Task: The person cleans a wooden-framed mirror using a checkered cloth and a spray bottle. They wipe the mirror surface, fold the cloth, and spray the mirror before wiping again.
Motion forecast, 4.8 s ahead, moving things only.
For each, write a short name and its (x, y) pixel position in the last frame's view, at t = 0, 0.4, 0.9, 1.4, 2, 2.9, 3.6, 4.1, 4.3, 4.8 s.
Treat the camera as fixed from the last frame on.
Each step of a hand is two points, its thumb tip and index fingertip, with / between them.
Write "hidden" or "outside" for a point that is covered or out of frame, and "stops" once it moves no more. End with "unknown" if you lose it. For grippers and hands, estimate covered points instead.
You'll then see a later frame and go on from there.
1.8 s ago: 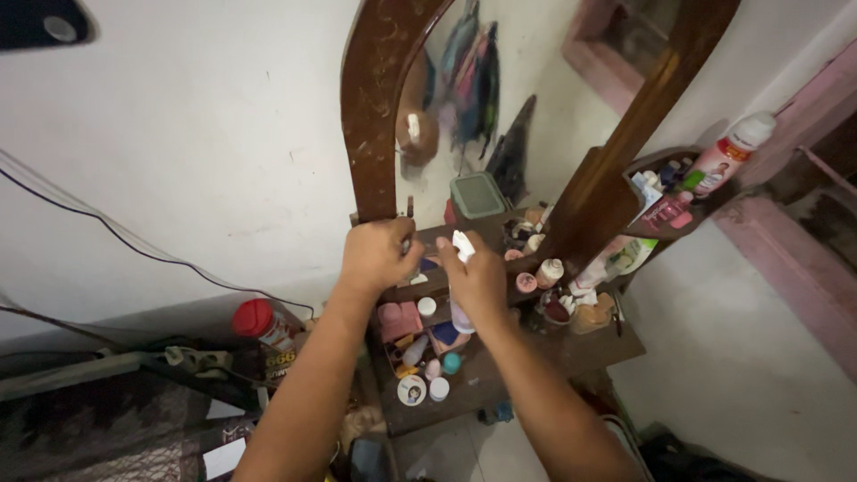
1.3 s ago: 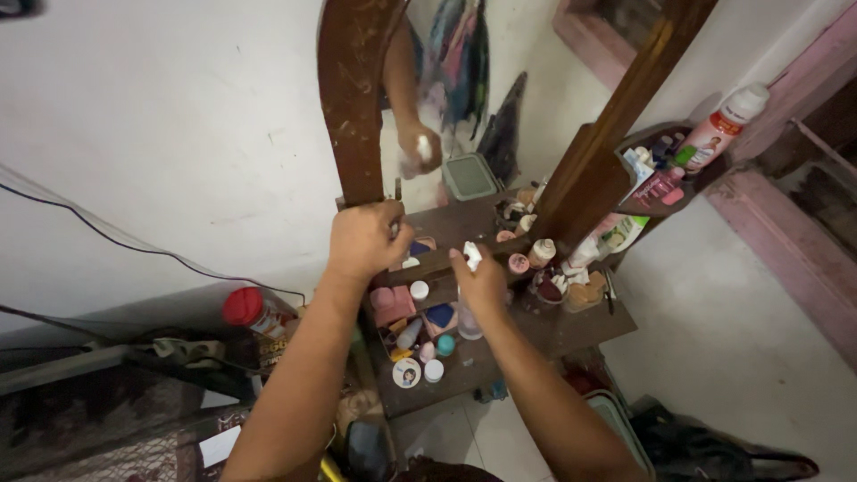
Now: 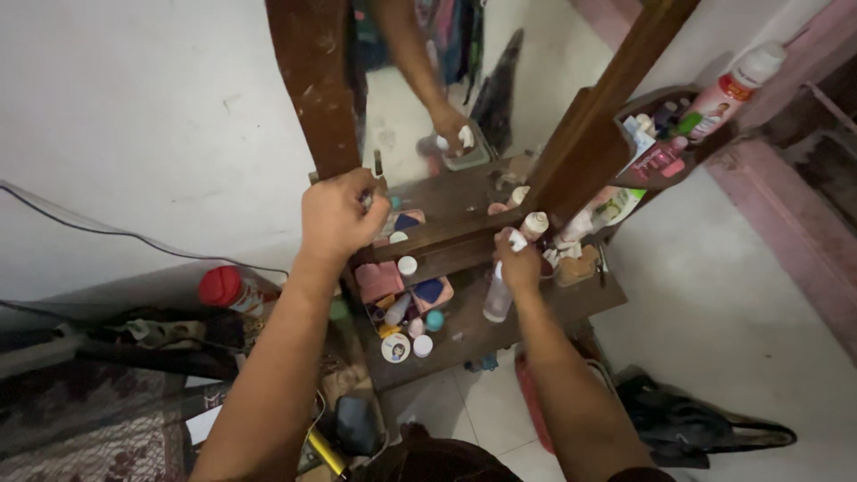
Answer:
white spray bottle: (502, 284) (468, 302) (425, 314) (444, 266) (499, 247) (475, 178) (541, 99) (602, 105) (590, 141) (539, 209)
right hand: (499, 236)/(502, 238) (457, 254)/(469, 252) (404, 273)/(415, 275) (438, 213)/(445, 217) (498, 184)/(502, 187) (449, 107)/(466, 118) outside (636, 1)/(639, 20) (613, 52)/(611, 68) (537, 152)/(539, 162)

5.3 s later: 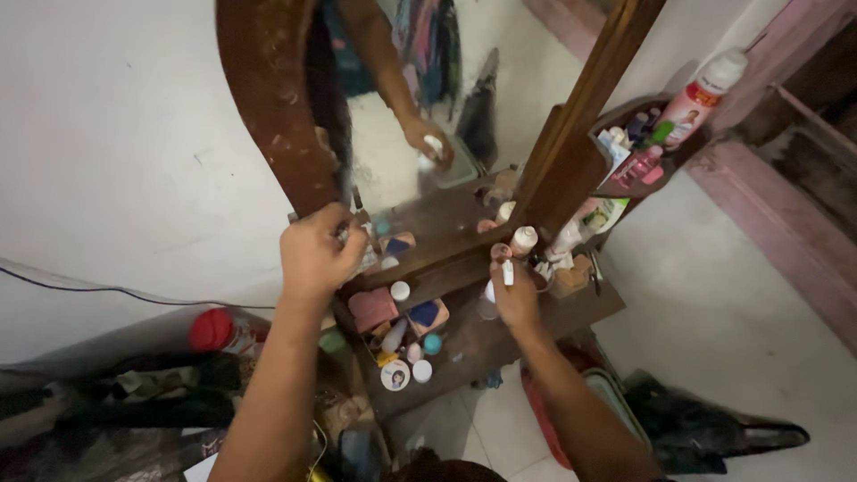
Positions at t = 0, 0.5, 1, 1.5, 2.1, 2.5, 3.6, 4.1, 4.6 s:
white spray bottle: (494, 295) (487, 338) (464, 345) (460, 348) (462, 348) (463, 340) stops
white and blue checkered cloth: (363, 254) (361, 255) (364, 255) (365, 258) (367, 255) (361, 259) (422, 278) (540, 170) (550, 101)
left hand: (358, 225)/(351, 225) (357, 228)/(350, 228) (362, 229)/(352, 230) (364, 227)/(358, 228) (362, 225)/(359, 227) (358, 217)/(354, 212) (403, 255)/(398, 264) (357, 212)/(348, 217) (361, 212)/(351, 218)
right hand: (496, 266)/(498, 263) (482, 323)/(498, 327) (462, 337)/(469, 333) (455, 342)/(467, 346) (456, 341)/(473, 334) (426, 291)/(422, 290) (446, 242)/(427, 243) (579, 160)/(570, 155) (529, 94)/(554, 101)

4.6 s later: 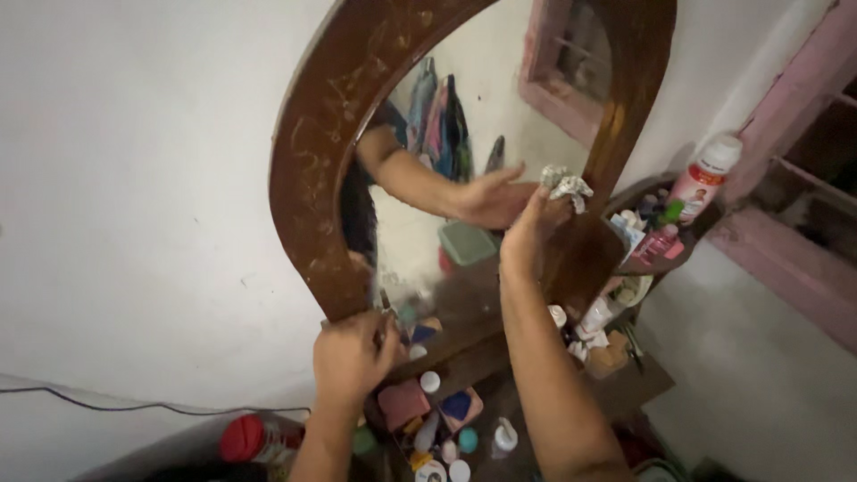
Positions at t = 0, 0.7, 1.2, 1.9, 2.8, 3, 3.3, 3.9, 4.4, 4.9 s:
white and blue checkered cloth: (566, 191) (587, 86) (441, 137) (568, 179) (449, 203) (510, 176) (570, 143) (557, 33) (435, 152) (526, 204)
right hand: (545, 190)/(570, 189) (548, 94)/(597, 92) (385, 214)/(443, 145) (521, 190)/(575, 174) (406, 272)/(436, 195) (445, 212)/(508, 187) (529, 163)/(584, 139) (489, 78)/(567, 35) (387, 236)/(420, 154) (484, 235)/(535, 195)

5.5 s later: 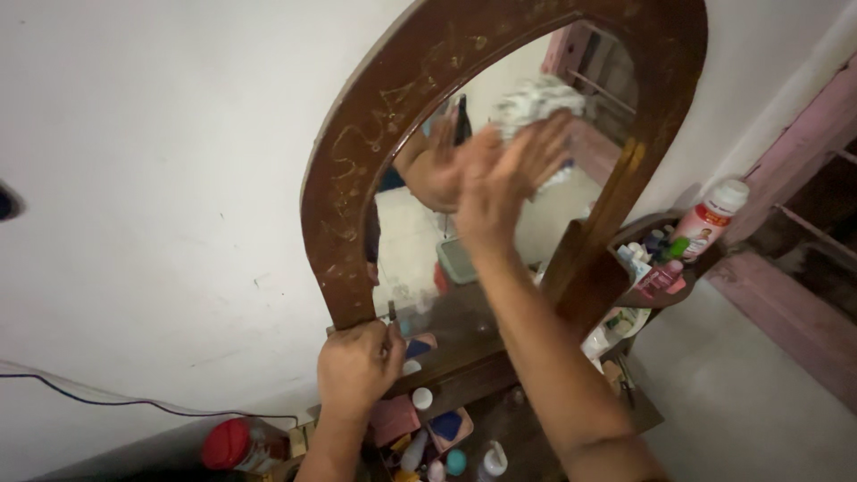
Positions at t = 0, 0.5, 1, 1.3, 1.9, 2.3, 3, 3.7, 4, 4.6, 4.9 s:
white and blue checkered cloth: (541, 118) (416, 218) (506, 249) (569, 224) (520, 122) (417, 197) (517, 238) (454, 186) (423, 246) (552, 224) (573, 204)
left hand: (394, 326)/(383, 345) (391, 338)/(379, 355) (396, 332)/(383, 353) (395, 333)/(381, 352) (397, 340)/(385, 354) (394, 348)/(382, 354) (395, 350)/(377, 367) (396, 353)/(381, 364) stops
right hand: (482, 168)/(548, 123) (362, 287)/(393, 242) (459, 283)/(505, 239) (524, 235)/(580, 222) (457, 175)/(531, 124) (362, 270)/(393, 207) (472, 277)/(527, 229) (390, 257)/(449, 190) (382, 312)/(405, 258) (510, 258)/(564, 216) (537, 216)/(586, 201)

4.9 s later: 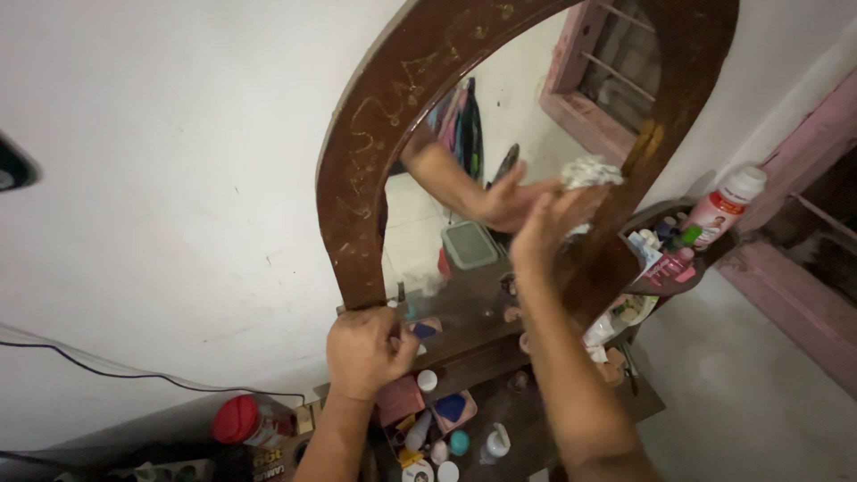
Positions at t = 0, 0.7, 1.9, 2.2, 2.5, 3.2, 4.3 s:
white and blue checkered cloth: (589, 181) (454, 233) (533, 186) (491, 226) (543, 179) (598, 141) (524, 228)
right hand: (552, 193)/(602, 179) (411, 285)/(438, 230) (481, 226)/(542, 189) (442, 271)/(499, 228) (483, 221)/(549, 183) (541, 171)/(610, 140) (475, 268)/(528, 225)

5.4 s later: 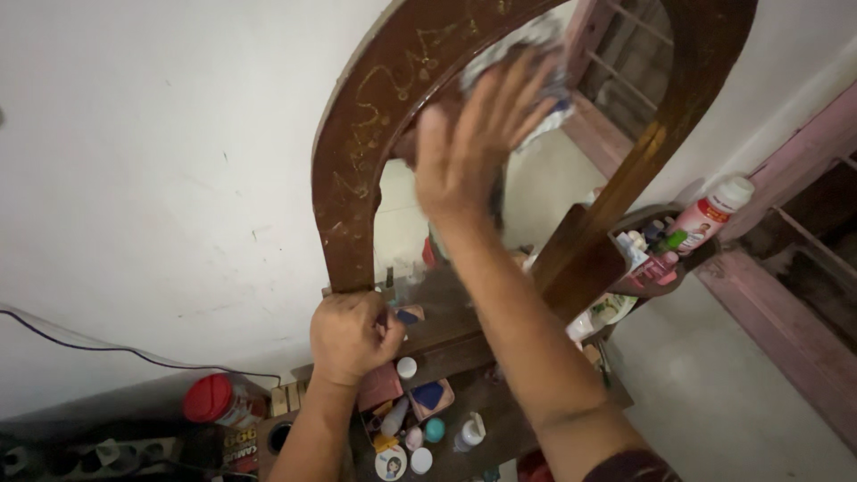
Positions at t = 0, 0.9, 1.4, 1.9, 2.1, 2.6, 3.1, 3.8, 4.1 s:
white and blue checkered cloth: (520, 78) (499, 205) (569, 208) (469, 252) (429, 252) (421, 282) (547, 221) (422, 278) (499, 276)
right hand: (432, 115)/(508, 69) (453, 249)/(501, 201) (532, 218)/(579, 209) (420, 273)/(473, 249) (377, 309)/(415, 262) (389, 334)/(402, 298) (498, 243)/(551, 225) (384, 314)/(404, 282) (459, 278)/(499, 281)

